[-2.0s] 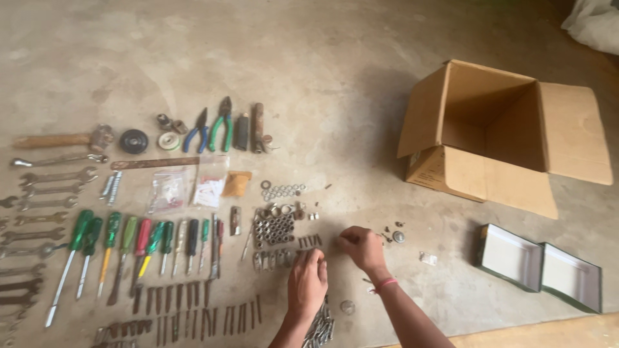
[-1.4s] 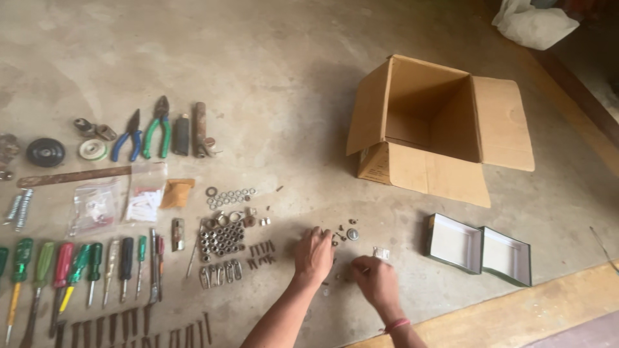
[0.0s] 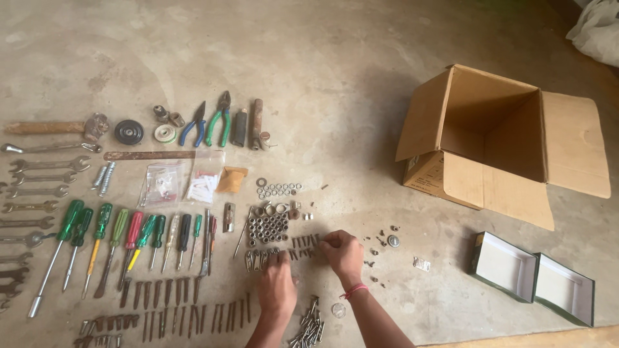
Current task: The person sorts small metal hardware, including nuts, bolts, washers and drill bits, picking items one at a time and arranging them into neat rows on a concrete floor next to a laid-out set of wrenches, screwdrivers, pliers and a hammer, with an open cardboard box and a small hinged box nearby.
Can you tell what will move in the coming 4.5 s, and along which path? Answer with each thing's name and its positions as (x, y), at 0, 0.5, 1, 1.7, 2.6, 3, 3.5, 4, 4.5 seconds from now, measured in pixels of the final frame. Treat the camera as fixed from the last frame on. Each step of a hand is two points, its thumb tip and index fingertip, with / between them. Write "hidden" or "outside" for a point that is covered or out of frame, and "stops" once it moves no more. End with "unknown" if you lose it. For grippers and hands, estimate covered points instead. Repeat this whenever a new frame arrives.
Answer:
small dark nut: (374, 252) (374, 252) (374, 252) (374, 252) (368, 238) (275, 231) (254, 237) (260, 241) (284, 247)
left hand: (286, 278)/(281, 251) (286, 271)/(286, 258) (287, 266)/(289, 256) (318, 254)/(320, 252) (367, 242)/(367, 235) (272, 232)/(275, 226) (255, 241)/(254, 235) (261, 247)/(259, 239) (277, 254)/(282, 243)
right hand: (324, 243)/(327, 238) (321, 246)/(326, 239) (322, 249)/(326, 239) (382, 282)/(383, 273) (392, 268)/(393, 259) (323, 238)/(321, 228) (294, 230)/(291, 216) (296, 226)/(294, 221) (286, 253)/(287, 243)

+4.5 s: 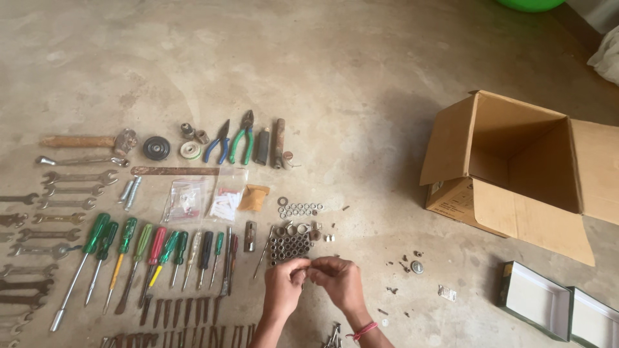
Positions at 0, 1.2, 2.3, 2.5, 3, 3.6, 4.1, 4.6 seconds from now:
small dark nut: (309, 266) (323, 249) hidden hidden hidden hidden hidden hidden
small brownish nut: (418, 253) (418, 253) (418, 253) (418, 253) (418, 253) (425, 234) (406, 240) (278, 271)
left hand: (302, 273)/(307, 262) (282, 279)/(279, 268) (322, 296)/(319, 286) (350, 305)/(346, 287) (381, 277)/(384, 268) (421, 241)/(426, 236) (406, 245)/(404, 241) (281, 272)/(278, 267)
right hand: (312, 272)/(312, 262) (328, 249)/(326, 244) (424, 311)/(427, 302) (434, 311)/(435, 300) (421, 266)/(422, 258) (424, 262)/(425, 259) (425, 261)/(425, 261) (397, 269)/(401, 263)

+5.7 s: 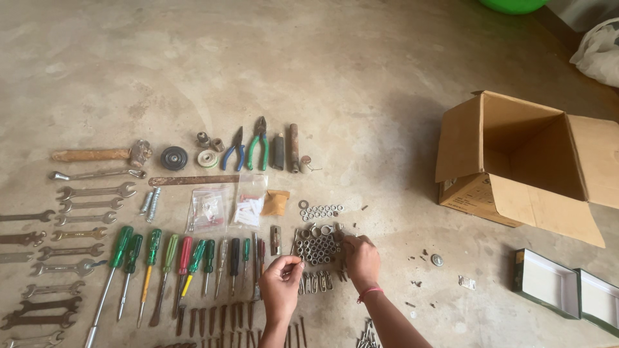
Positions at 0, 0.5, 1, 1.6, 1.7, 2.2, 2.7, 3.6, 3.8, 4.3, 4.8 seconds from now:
small brownish nut: (301, 261) (307, 263) (331, 273) (347, 246) stops
left hand: (301, 263)/(300, 259) (307, 267)/(305, 262) (330, 278)/(326, 259) (319, 275)/(316, 263) (319, 275)/(316, 263) (317, 276)/(315, 265) (321, 279)/(319, 270) (320, 282)/(317, 272) (318, 282)/(315, 273) (321, 286)/(319, 276) (341, 302)/(337, 292)
right hand: (348, 244)/(345, 239) (348, 244)/(345, 239) (335, 275)/(333, 271) (352, 247)/(350, 240) (349, 247)/(350, 240) (347, 247)/(349, 243) (375, 252)/(369, 244) (361, 254)/(357, 245) (368, 249)/(363, 245) (400, 293)/(400, 284) (443, 278)/(440, 269)

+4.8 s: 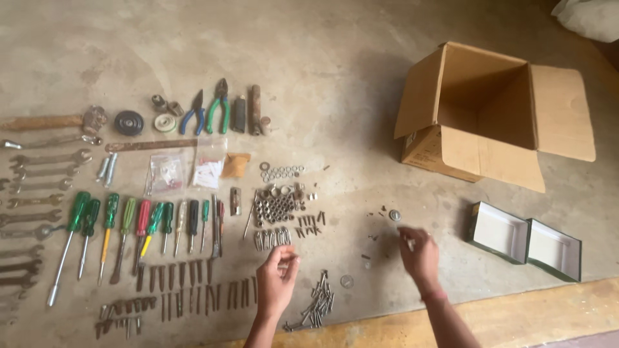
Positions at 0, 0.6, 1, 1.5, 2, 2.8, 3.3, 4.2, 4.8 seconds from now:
short dark bolt: (373, 237) (373, 237) (376, 236) (332, 258) (333, 240) (322, 233) stops
small dark screw: (383, 208) (390, 211) (364, 232) (328, 260) (310, 257) (298, 264) (295, 265) (321, 243) (333, 234)
left hand: (296, 257)/(294, 248) (309, 260)/(305, 252) (311, 262)/(307, 253) (327, 268)/(326, 256) (312, 262)/(309, 254) (298, 267)/(295, 259) (298, 268)/(294, 260) (304, 264)/(301, 254) (319, 269)/(311, 250)
right hand: (402, 236)/(400, 227) (389, 215)/(388, 212) (379, 240)/(375, 235) (338, 259)/(333, 260) (334, 241)/(333, 234) (326, 233)/(329, 226) (326, 239)/(324, 227) (326, 250)/(320, 239) (336, 234)/(338, 229)

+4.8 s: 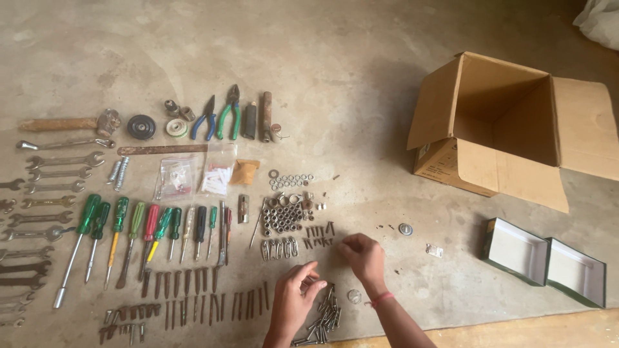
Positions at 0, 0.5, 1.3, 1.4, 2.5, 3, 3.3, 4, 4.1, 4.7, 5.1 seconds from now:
thin dark screw: (392, 227) (392, 227) (392, 227) (392, 227) (392, 227) (392, 227) (392, 227) (392, 227) (392, 227) (398, 227) (380, 233)
left hand: (324, 282)/(317, 262) (316, 285)/(308, 266) (313, 287)/(305, 271) (313, 288)/(305, 272) (306, 280)/(309, 266) (311, 286)/(310, 270) (310, 284)/(311, 274) (311, 285)/(309, 272) (311, 285)/(309, 272) (313, 267)/(317, 267) (334, 248)/(333, 248)
right hand: (343, 245)/(345, 240) (337, 242)/(340, 238) (367, 251)/(366, 242) (378, 256)/(378, 247) (418, 258)/(417, 249) (397, 263)/(396, 257) (367, 237)/(366, 232) (346, 242)/(342, 236) (346, 242)/(343, 235) (401, 228)/(399, 222) (382, 237)/(381, 230)

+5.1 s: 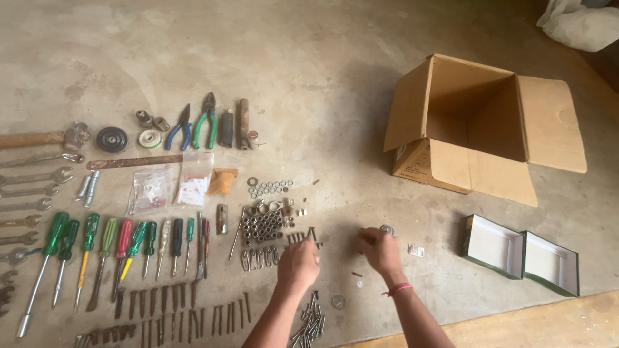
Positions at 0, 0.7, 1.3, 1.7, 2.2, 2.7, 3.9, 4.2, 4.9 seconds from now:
thin dark screw: (360, 238) (329, 246) (334, 242) (329, 242) (323, 245) stops
left hand: (314, 255)/(313, 255) (301, 275)/(300, 266) (301, 280)/(298, 271) (298, 283)/(295, 274) (299, 284)/(295, 275) (299, 287)/(294, 279) (307, 282)/(301, 276) (303, 285)/(297, 279) (299, 289)/(289, 279)
right hand: (361, 241)/(360, 235) (333, 249)/(330, 242) (338, 242)/(335, 239) (339, 246)/(333, 236) (331, 246)/(330, 230) (329, 247)/(327, 227) (364, 230)/(365, 226) (338, 242)/(337, 234) (336, 236)/(338, 236)

